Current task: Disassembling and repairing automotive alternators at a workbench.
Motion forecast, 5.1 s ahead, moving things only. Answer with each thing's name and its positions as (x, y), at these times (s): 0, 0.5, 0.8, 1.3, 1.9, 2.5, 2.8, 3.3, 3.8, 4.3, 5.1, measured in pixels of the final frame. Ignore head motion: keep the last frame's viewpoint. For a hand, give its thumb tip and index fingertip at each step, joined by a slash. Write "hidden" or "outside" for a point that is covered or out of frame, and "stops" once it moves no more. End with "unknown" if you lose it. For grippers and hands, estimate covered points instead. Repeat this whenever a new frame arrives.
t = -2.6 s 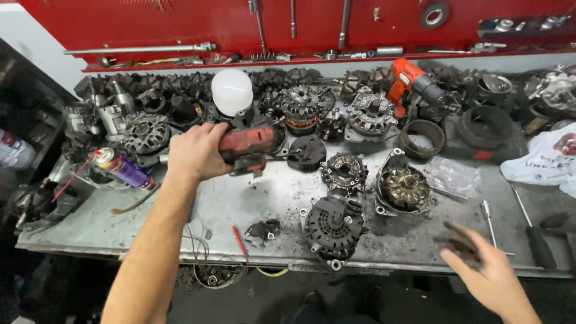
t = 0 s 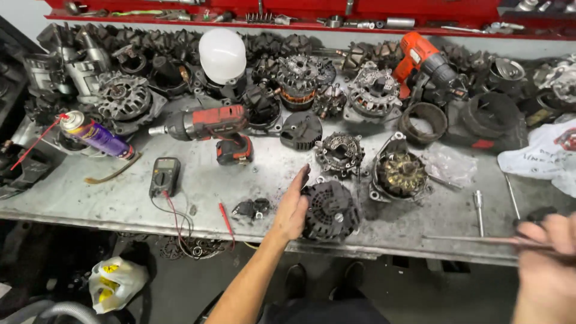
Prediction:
red-handled long screwdriver: (513, 241) (420, 226) (413, 218) (408, 206) (373, 192) (360, 197) (365, 204) (368, 200) (342, 197) (362, 193) (351, 195)
complete alternator with pulley: (329, 214) (334, 217) (339, 209) (339, 206) (337, 200) (340, 206) (330, 205) (330, 213) stops
black vented plastic alternator cover: (329, 211) (334, 214) (340, 208) (339, 204) (340, 197) (339, 206) (330, 201) stops
left hand: (308, 200)/(305, 170) (342, 239)/(327, 179) (356, 229)/(334, 179) (357, 224)/(335, 181) (355, 218)/(340, 173) (356, 224)/(356, 191) (360, 225)/(348, 210) (361, 231)/(341, 213) (349, 219)/(338, 204) (352, 212)/(347, 209) (340, 228)/(335, 212)
right hand: (563, 227)/(558, 233) (495, 212)/(449, 229) (486, 199)/(442, 218) (467, 181)/(430, 203) (377, 176)/(360, 201) (376, 205)/(374, 185) (364, 222)/(358, 177) (343, 218)/(351, 169) (329, 213)/(339, 176) (336, 210)/(348, 167) (333, 215)/(339, 181)

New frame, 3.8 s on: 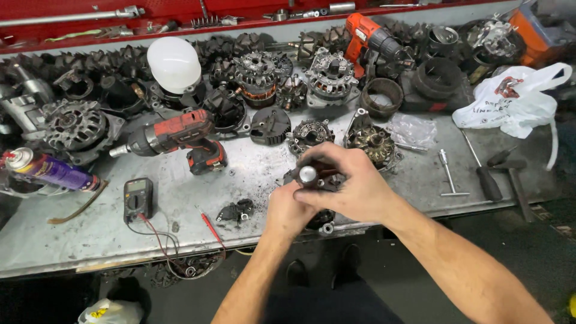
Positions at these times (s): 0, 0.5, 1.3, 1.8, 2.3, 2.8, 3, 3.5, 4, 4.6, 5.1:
red-handled long screwdriver: (308, 178) (325, 170) (317, 176) (390, 174) (452, 223) (441, 203) (435, 194) (439, 175) (413, 159) (378, 224) (373, 236)
complete alternator with pulley: (311, 207) (311, 207) (311, 207) (311, 207) (311, 207) (311, 207) (311, 207) (307, 197) (307, 196) (308, 191) (315, 187)
black vented plastic alternator cover: (315, 214) (315, 214) (315, 214) (315, 214) (315, 214) (315, 214) (315, 214) (313, 182) (308, 185) (316, 181) (330, 177)
left hand: (325, 201)/(312, 190) (325, 193)/(320, 192) (320, 212)/(312, 198) (308, 211)/(303, 204) (248, 175)/(241, 177) (258, 164)/(252, 159) (282, 189)/(277, 170) (285, 202)/(279, 179) (284, 216)/(268, 186) (322, 218)/(320, 154) (334, 206)/(322, 160)
right hand: (299, 197)/(301, 158) (305, 192)/(307, 148) (305, 198)/(303, 164) (374, 189)/(377, 164) (442, 198)/(438, 195) (433, 186)/(432, 181) (430, 178)/(430, 172) (454, 164)/(443, 160) (447, 189)/(426, 168) (384, 241)/(379, 219) (379, 254)/(374, 233)

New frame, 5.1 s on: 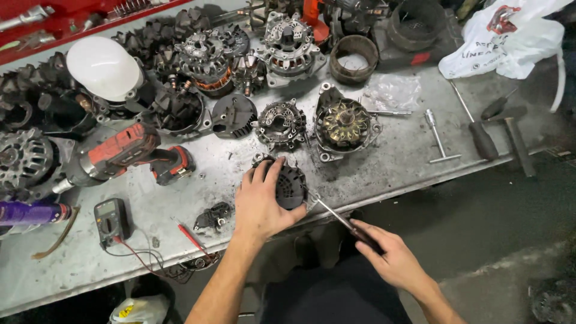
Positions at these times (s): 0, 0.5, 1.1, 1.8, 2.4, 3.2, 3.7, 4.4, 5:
red-handled long screwdriver: (351, 228) (362, 215) (362, 202) (348, 248) (355, 214) (359, 222) (359, 216) (361, 209) (417, 128)
black vented plastic alternator cover: (284, 187) (286, 191) (288, 191) (288, 190) (289, 197) (291, 196) (291, 195) (293, 194) (288, 189)
left hand: (303, 207)/(282, 158) (302, 216)/(283, 168) (304, 215)/(283, 176) (299, 219)/(288, 173) (296, 222)/(286, 174) (305, 219)/(280, 176) (305, 217)/(283, 178) (307, 211)/(285, 178) (309, 207)/(282, 173)
right hand: (359, 247)/(353, 223) (372, 229)/(358, 212) (371, 216)/(357, 202) (361, 252)/(344, 245) (368, 230)/(352, 214) (363, 237)/(351, 220) (364, 232)/(350, 217) (370, 221)/(355, 209) (437, 146)/(449, 133)

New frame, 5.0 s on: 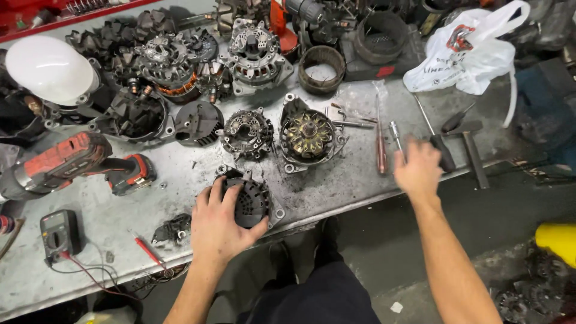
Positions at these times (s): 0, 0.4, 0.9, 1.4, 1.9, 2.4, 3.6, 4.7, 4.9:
black-handled long screwdriver: (434, 137) (449, 145) (332, 259) (318, 262) (316, 264) (334, 263) (359, 244) (349, 154) (334, 162)
complete alternator with pulley: (247, 202) (245, 207) (249, 210) (247, 213) (247, 213) (242, 215) (218, 218) stops
black vented plastic alternator cover: (245, 203) (248, 207) (245, 211) (245, 211) (246, 210) (246, 209) (181, 167) stops
left hand: (268, 222)/(241, 187) (263, 229)/(241, 187) (257, 238)/(246, 190) (257, 239)/(246, 191) (258, 238)/(246, 191) (256, 233)/(243, 190) (185, 188)/(201, 173) (181, 226)/(170, 204) (179, 207)/(183, 191)
right hand: (399, 156)/(410, 143) (442, 163)/(460, 164) (343, 272)/(336, 262) (327, 271)/(320, 274) (327, 266)/(319, 274) (346, 270)/(333, 274) (372, 256)/(358, 247) (341, 186)/(358, 170) (301, 208)/(316, 192)

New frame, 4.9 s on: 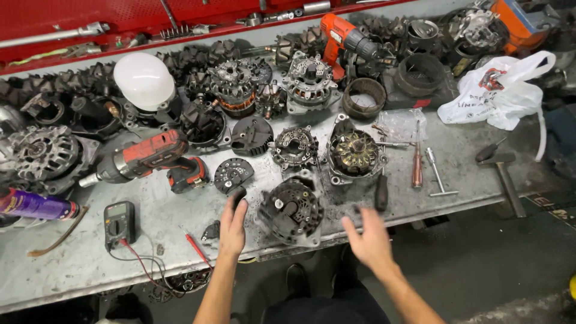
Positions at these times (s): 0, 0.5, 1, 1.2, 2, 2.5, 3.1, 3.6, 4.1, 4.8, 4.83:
red-handled long screwdriver: (418, 159) (418, 159) (418, 159) (418, 159) (418, 159) (418, 159) (418, 159) (443, 153) (422, 190) (329, 159) (328, 159)
complete alternator with pulley: (293, 212) (294, 218) (282, 248) (277, 249) (310, 222) (314, 197) (289, 204) (294, 202) (279, 213) (250, 201) (250, 201)
left hand: (243, 204)/(244, 192) (268, 182)/(278, 189) (249, 229)/(260, 227) (243, 242)/(254, 239) (258, 216)/(270, 213) (260, 191)/(271, 187) (242, 200)/(249, 195) (251, 199)/(264, 194) (256, 194)/(263, 194) (298, 234)/(295, 189) (298, 234)/(295, 189)
right hand: (348, 220)/(360, 208) (340, 213)/(330, 222) (340, 266)/(326, 227) (331, 250)/(331, 248) (349, 219)/(335, 217) (344, 206)/(331, 206) (401, 175)/(417, 171) (445, 175)/(452, 166) (430, 185)/(433, 171) (363, 127)/(336, 150) (363, 127)/(335, 150)

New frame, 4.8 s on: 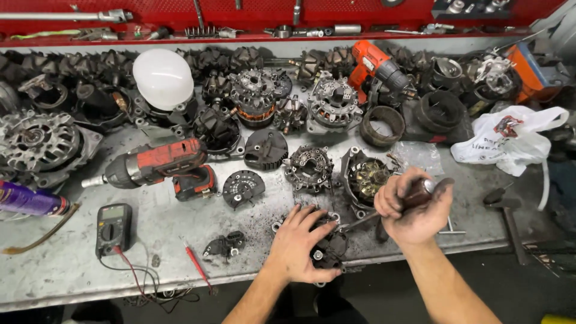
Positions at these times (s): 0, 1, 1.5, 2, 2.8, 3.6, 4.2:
red-handled long screwdriver: (396, 205) (375, 181) (355, 170) (336, 172) (387, 189) (412, 208) (391, 224)
complete alternator with pulley: (313, 246) (309, 236) (308, 238) (311, 232) (326, 246) (335, 250) (327, 260)
left hand: (337, 274)/(336, 222) (345, 263)/(324, 213) (344, 266)/(323, 214) (357, 265)/(329, 213) (362, 268)/(337, 219) (358, 234)/(354, 235) (358, 244)/(353, 235)
right hand: (450, 181)/(405, 196) (402, 182)/(373, 192) (368, 174)/(359, 199) (341, 176)/(344, 215) (391, 216)/(367, 198) (380, 221)/(386, 198) (368, 246)/(376, 220)

